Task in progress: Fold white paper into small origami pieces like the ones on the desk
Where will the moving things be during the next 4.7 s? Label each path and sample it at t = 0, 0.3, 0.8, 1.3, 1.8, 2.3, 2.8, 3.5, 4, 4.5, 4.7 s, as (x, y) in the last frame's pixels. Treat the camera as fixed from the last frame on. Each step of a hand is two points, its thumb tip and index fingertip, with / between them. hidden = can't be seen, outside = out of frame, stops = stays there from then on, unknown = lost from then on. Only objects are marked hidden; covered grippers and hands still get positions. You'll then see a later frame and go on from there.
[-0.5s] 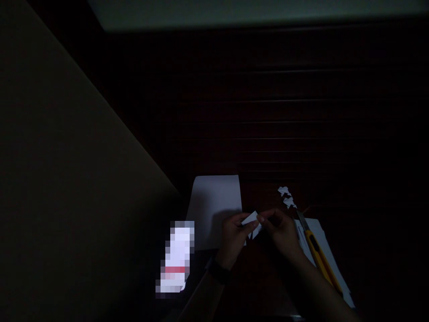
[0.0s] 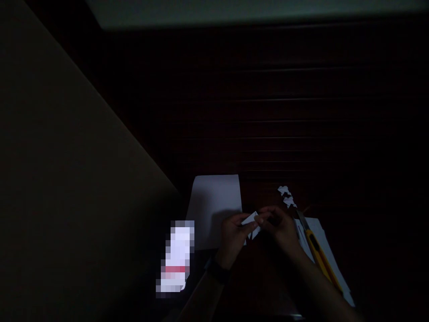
right hand: (260, 218)/(262, 212) (260, 218)/(261, 214) (261, 219)/(261, 214) (261, 217)/(261, 219) (261, 219)/(262, 223) (260, 219)/(262, 223) (262, 220)/(266, 217) (262, 217)/(262, 209) (255, 231)/(256, 217) (256, 230)/(258, 218) (258, 226)/(259, 213)

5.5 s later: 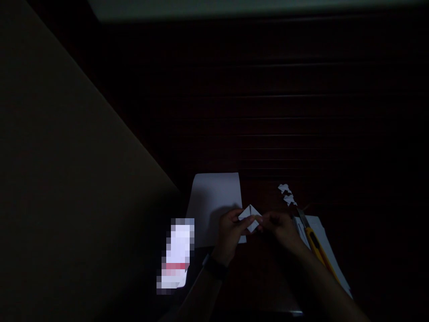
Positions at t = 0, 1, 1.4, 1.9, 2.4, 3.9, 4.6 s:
right hand: (260, 217)/(260, 226) (261, 216)/(259, 218) (260, 216)/(258, 217) (259, 217)/(258, 220) (257, 226)/(258, 228) (260, 217)/(258, 219) (260, 219)/(257, 219)

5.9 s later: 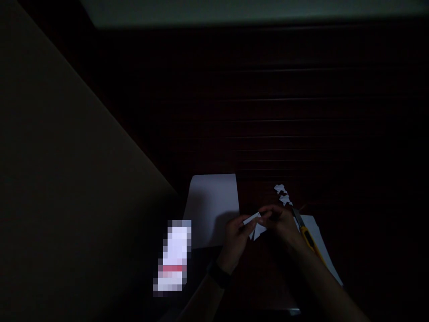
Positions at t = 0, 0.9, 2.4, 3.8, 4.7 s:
small folded white paper: (255, 224) (252, 234) outside (250, 220) (258, 230)
left hand: (256, 221)/(259, 220) (262, 237)/(257, 218) (259, 317)/(253, 286) (244, 218)/(249, 218) (252, 226)/(255, 228)
right hand: (259, 220)/(261, 212) (256, 226)/(256, 227) outside/(256, 307) (257, 238)/(250, 218) (259, 239)/(254, 235)

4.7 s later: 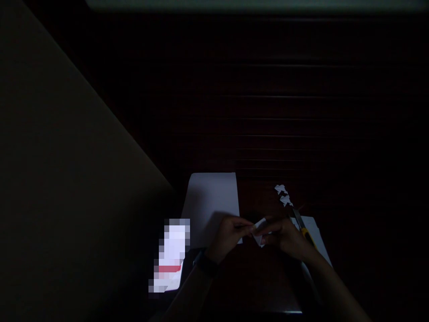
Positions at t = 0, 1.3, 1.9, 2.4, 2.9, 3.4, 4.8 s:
left hand: (254, 227)/(257, 229) (253, 224)/(254, 225) (250, 221)/(252, 223) (254, 226)/(256, 227) (253, 225)/(255, 225) (253, 224)/(256, 224) (252, 226)/(252, 221)
right hand: (262, 241)/(256, 237) (257, 245)/(257, 241) (266, 235)/(263, 222) (259, 241)/(255, 236) (256, 234)/(255, 234) (257, 229)/(257, 227) (263, 227)/(259, 219)

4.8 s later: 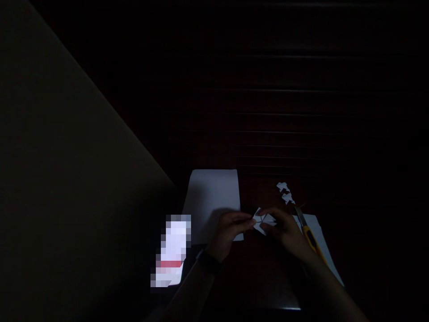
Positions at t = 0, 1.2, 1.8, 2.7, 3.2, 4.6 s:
small folded white paper: (263, 221) (257, 215) (250, 213) stops
right hand: (264, 224)/(261, 216) (261, 218)/(265, 202) (263, 217)/(256, 215) (264, 222)/(255, 216) (265, 226)/(253, 219) (254, 223)/(254, 231)

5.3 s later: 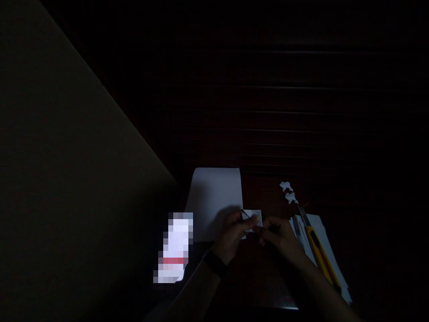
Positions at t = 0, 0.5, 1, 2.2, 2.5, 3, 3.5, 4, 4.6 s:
small folded white paper: (251, 220) (251, 220) (249, 220) (256, 222) (257, 224) (259, 226) (255, 222) (251, 217) (252, 219)
left hand: (256, 218)/(258, 222) (258, 218)/(257, 217) (256, 215)/(256, 214) (255, 215)/(256, 221) (256, 216)/(256, 225) (258, 220)/(259, 224) (254, 216)/(254, 220) (252, 214)/(249, 207) (255, 216)/(252, 208)
right hand: (258, 227)/(263, 237) (259, 225)/(262, 238) (264, 217)/(259, 239) (261, 221)/(268, 232) (259, 226)/(266, 226) (262, 229)/(261, 210) (263, 228)/(263, 207) (264, 228)/(260, 216) (265, 224)/(259, 220)

